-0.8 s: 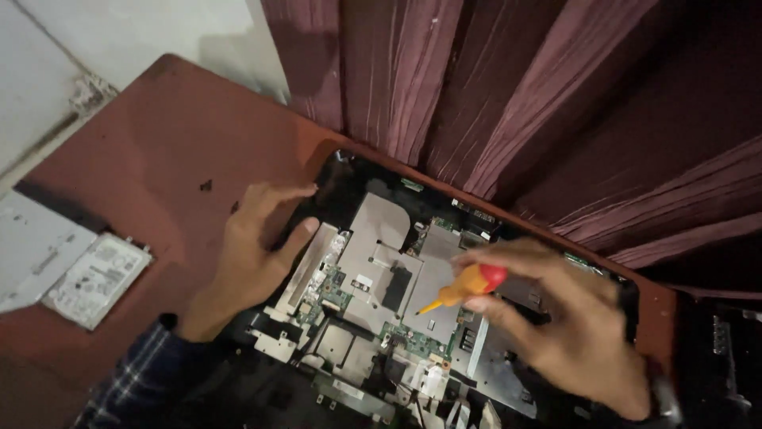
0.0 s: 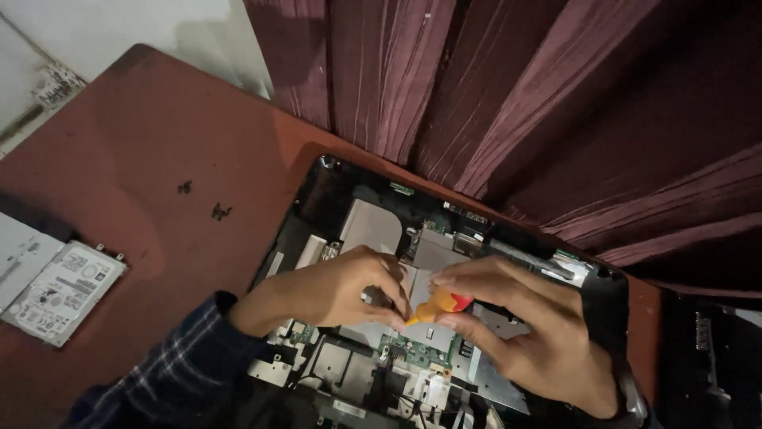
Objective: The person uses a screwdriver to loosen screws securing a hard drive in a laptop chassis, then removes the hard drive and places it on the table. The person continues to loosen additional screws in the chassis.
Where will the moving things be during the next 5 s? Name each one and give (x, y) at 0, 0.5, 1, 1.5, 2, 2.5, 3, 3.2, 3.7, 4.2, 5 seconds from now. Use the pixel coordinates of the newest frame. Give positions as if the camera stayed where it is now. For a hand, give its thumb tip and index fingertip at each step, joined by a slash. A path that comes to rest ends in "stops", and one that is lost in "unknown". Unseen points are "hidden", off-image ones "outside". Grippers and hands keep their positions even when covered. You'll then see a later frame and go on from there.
orange screwdriver with red cap: (437, 305) (431, 303) (428, 316) (427, 314) (430, 307) (421, 321) (428, 319) (427, 310) stops
right hand: (437, 324)/(438, 288) (429, 325)/(431, 282) (435, 331)/(432, 294) (423, 334)/(441, 304) (427, 326)/(446, 298) (430, 331)/(434, 310) (425, 350)/(445, 313) (432, 327)/(447, 297) (431, 318)/(434, 296) (422, 343)/(437, 303) (427, 338)/(441, 307)

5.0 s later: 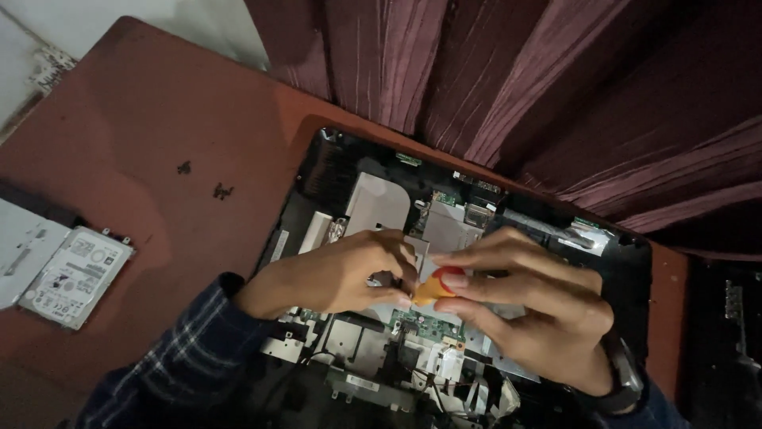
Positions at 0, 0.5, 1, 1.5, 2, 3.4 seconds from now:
right hand: (437, 318)/(452, 285) (437, 318)/(443, 285) (447, 303)/(451, 271) (441, 308)/(451, 275) (447, 300)/(448, 265) (441, 303)/(447, 276)

